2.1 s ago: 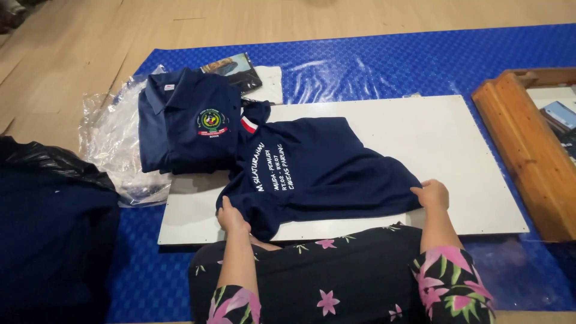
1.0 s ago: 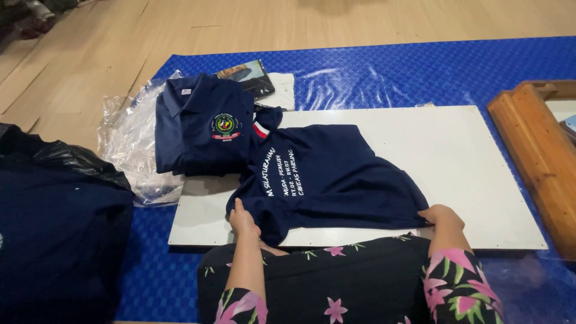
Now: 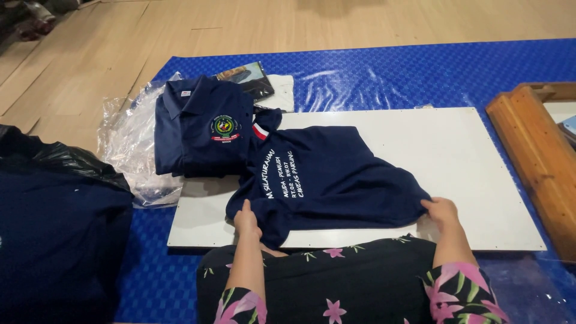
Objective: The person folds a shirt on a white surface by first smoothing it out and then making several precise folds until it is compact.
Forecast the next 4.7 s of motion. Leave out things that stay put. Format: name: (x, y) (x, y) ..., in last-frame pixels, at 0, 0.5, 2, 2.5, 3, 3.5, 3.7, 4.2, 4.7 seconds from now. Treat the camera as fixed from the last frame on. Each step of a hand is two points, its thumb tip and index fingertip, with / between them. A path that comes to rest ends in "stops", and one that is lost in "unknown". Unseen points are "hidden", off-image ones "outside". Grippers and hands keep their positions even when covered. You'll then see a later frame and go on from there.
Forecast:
navy polo shirt with white lettering: (324, 184) (325, 183) (358, 93) (354, 155) (352, 175) (355, 173) (354, 174) (352, 174) (351, 179)
left hand: (245, 199)/(239, 211) (237, 201)/(231, 208) (209, 94)/(208, 94) (247, 180)/(242, 182) (265, 234)/(251, 235) (262, 214)/(256, 216) (260, 215)/(255, 217) (257, 217)/(251, 219) (241, 186)/(239, 191)
right hand: (418, 200)/(424, 202) (440, 196)/(454, 187) (553, 100)/(575, 86) (477, 192)/(474, 180) (471, 223)/(466, 220) (416, 214)/(436, 197) (415, 215)/(435, 197) (413, 218)/(435, 198) (416, 231)/(438, 202)

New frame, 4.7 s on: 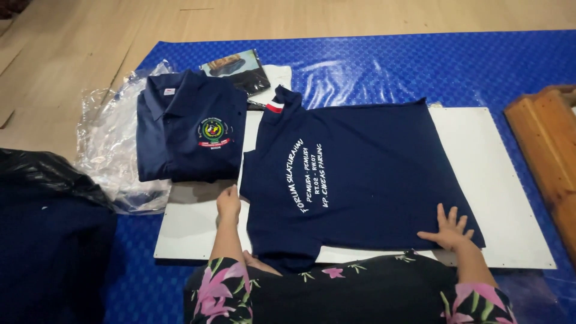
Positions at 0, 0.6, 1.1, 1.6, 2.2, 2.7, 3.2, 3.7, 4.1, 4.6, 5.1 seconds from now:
navy polo shirt with white lettering: (349, 178) (348, 175) (346, 182) (344, 179) (345, 177) (346, 174) (342, 170) (343, 166) (341, 162) (341, 165) (343, 156)
left hand: (234, 185)/(232, 189) (278, 200)/(271, 201) (306, 266)/(300, 245) (287, 222)/(285, 209) (285, 159)/(277, 144) (279, 141)/(275, 131) (282, 143)/(267, 127) (291, 149)/(280, 133) (263, 232)/(275, 205) (256, 233)/(263, 228) (251, 167)/(254, 174)
right hand: (415, 233)/(439, 203) (414, 233)/(439, 203) (432, 226)/(450, 214) (435, 222)/(439, 212) (400, 151)/(403, 143) (389, 128)/(392, 122) (384, 133)/(399, 117) (390, 141)/(403, 127) (406, 210)/(408, 182) (453, 231)/(446, 221) (460, 186)/(459, 180)

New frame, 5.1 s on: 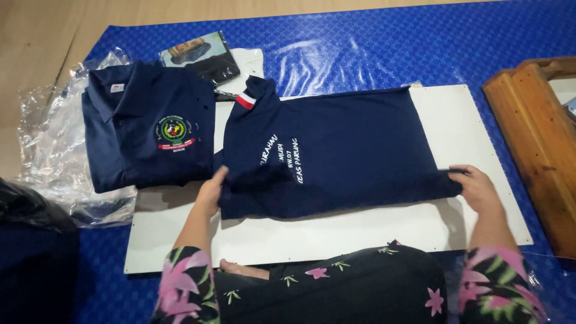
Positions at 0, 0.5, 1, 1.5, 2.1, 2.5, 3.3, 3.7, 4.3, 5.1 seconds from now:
navy polo shirt with white lettering: (328, 155) (325, 156) (333, 169) (335, 167) (336, 168) (338, 167) (332, 165) (334, 166) (331, 170) (337, 171)
left hand: (230, 174)/(234, 180) (224, 193)/(222, 191) (238, 211)/(234, 210) (240, 212)/(236, 209) (239, 211)/(236, 210) (238, 209)/(236, 209) (237, 211)/(233, 210) (237, 202)/(231, 202) (245, 189)/(240, 192) (251, 202)/(241, 190)
right hand: (449, 179)/(447, 173) (435, 172)/(441, 177) (440, 180)/(451, 178) (284, 163)/(283, 159) (271, 162)/(274, 158) (277, 166)/(281, 161) (256, 175)/(258, 156) (280, 166)/(289, 161) (295, 204)/(299, 213) (305, 195)/(308, 197)

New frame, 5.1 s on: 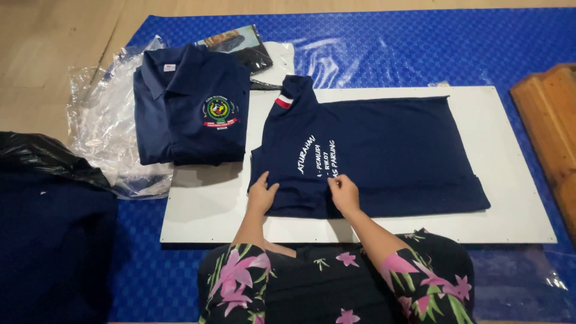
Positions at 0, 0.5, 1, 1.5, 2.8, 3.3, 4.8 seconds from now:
navy polo shirt with white lettering: (362, 158) (360, 158) (361, 160) (364, 167) (353, 172) (358, 183) (364, 180)
left hand: (277, 183)/(268, 172) (295, 199)/(286, 173) (293, 216)/(280, 183) (303, 184)/(296, 166) (273, 126)/(274, 121) (262, 161)/(266, 158) (285, 168)/(279, 143)
right hand: (329, 179)/(332, 182) (388, 187)/(389, 184) (421, 201)/(432, 198) (418, 176)/(423, 177) (427, 126)/(428, 123) (449, 161)/(446, 162) (289, 143)/(290, 149)

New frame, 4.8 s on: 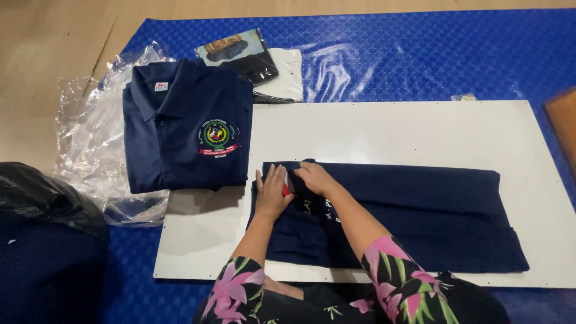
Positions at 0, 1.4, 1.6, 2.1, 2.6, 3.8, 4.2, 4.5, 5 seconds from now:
left hand: (292, 196)/(284, 168) (275, 201)/(287, 187) (277, 201)/(288, 190) (277, 214)/(284, 208) (285, 221)/(284, 206) (281, 194)/(281, 190) (280, 188)/(285, 191) (263, 179)/(274, 192) (264, 178)/(277, 192)
right hand: (296, 170)/(297, 175) (320, 228)/(318, 213) (326, 226)/(323, 224) (328, 251)/(318, 234) (315, 221)/(314, 218) (324, 252)/(314, 215) (322, 229)/(317, 221) (315, 186)/(311, 182) (315, 225)/(313, 221)

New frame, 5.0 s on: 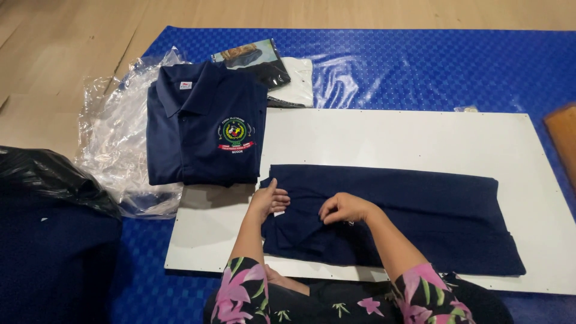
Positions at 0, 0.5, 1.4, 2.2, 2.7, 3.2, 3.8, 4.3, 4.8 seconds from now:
navy polo shirt with white lettering: (387, 218) (388, 220) (382, 213) (378, 215) (377, 214) (378, 210) (380, 211) (385, 211) (390, 215)
left hand: (275, 179)/(286, 193) (289, 191)/(284, 192) (306, 197)/(295, 178) (287, 186)/(280, 176) (287, 186)/(279, 175) (290, 185)/(281, 174) (306, 183)/(296, 171) (269, 172)/(270, 170) (290, 164)/(284, 175)
right hand: (323, 224)/(321, 221) (320, 181)/(323, 175) (340, 181)/(357, 166) (489, 180)/(495, 179) (480, 169)/(486, 176) (484, 169)/(490, 174) (490, 167)/(498, 165) (460, 171)/(482, 163) (467, 174)/(491, 166)

